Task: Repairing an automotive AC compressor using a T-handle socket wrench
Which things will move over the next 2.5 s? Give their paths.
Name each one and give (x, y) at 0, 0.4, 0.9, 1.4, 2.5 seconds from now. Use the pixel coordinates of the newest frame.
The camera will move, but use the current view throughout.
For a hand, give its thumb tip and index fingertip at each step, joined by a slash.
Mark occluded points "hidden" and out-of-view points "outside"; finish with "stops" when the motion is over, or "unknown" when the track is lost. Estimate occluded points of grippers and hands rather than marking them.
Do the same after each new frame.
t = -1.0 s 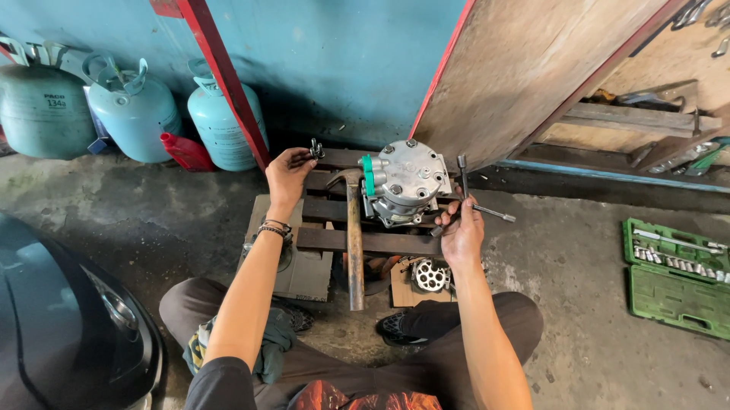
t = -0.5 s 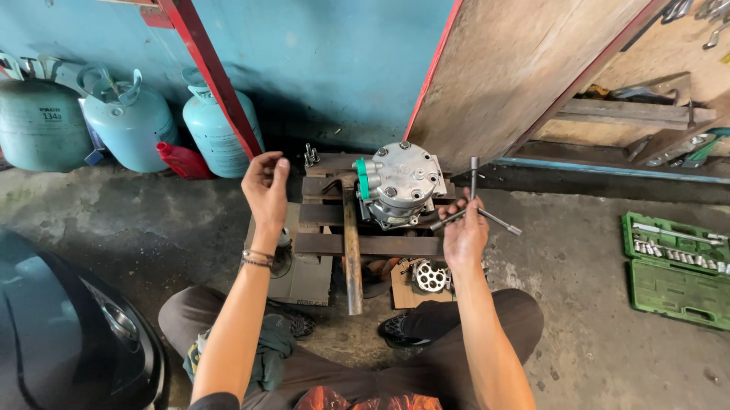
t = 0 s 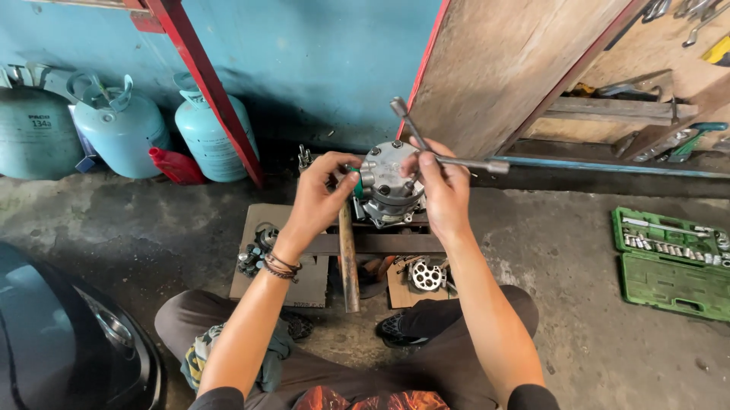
three-way metal socket wrench: (431, 156) (399, 159) (381, 158) (378, 162) (370, 165)
left hand: (357, 176)/(361, 163) (394, 167)/(399, 136) (466, 210)/(440, 205) (464, 194)/(424, 211) (396, 178)/(379, 160)
right hand: (422, 153)/(413, 137) (388, 163)/(385, 144) (382, 176)/(380, 161) (399, 263)/(397, 252) (370, 198)/(369, 194)

